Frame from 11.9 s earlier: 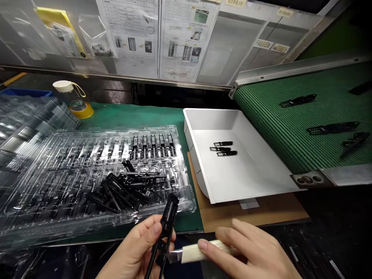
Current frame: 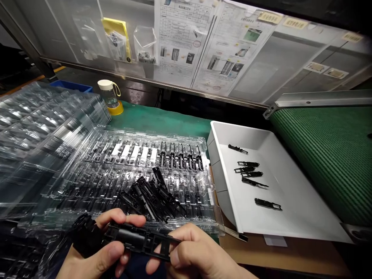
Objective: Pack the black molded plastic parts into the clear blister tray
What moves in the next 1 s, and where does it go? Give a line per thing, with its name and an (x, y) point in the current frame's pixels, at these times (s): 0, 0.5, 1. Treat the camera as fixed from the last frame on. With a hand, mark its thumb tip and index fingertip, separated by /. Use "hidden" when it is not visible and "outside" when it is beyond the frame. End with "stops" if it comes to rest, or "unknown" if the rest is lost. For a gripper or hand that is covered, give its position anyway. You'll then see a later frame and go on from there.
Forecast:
black molded plastic part: (139, 239) (140, 238) (137, 231)
right hand: (178, 261)/(150, 272) (177, 261)/(150, 272) (164, 255)/(156, 277)

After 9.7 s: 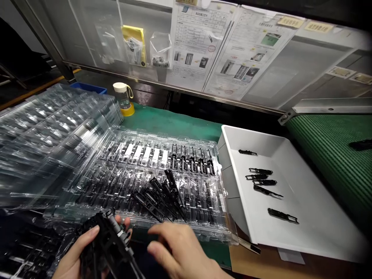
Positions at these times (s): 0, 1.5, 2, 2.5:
black molded plastic part: hidden (150, 230) (150, 231) (157, 214)
right hand: (151, 246)/(149, 239) (174, 252)/(157, 253) (177, 254)/(156, 255) (174, 245)/(155, 241)

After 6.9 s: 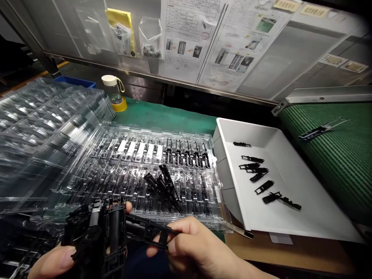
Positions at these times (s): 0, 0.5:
right hand: (174, 253)/(152, 257) (181, 258)/(152, 259)

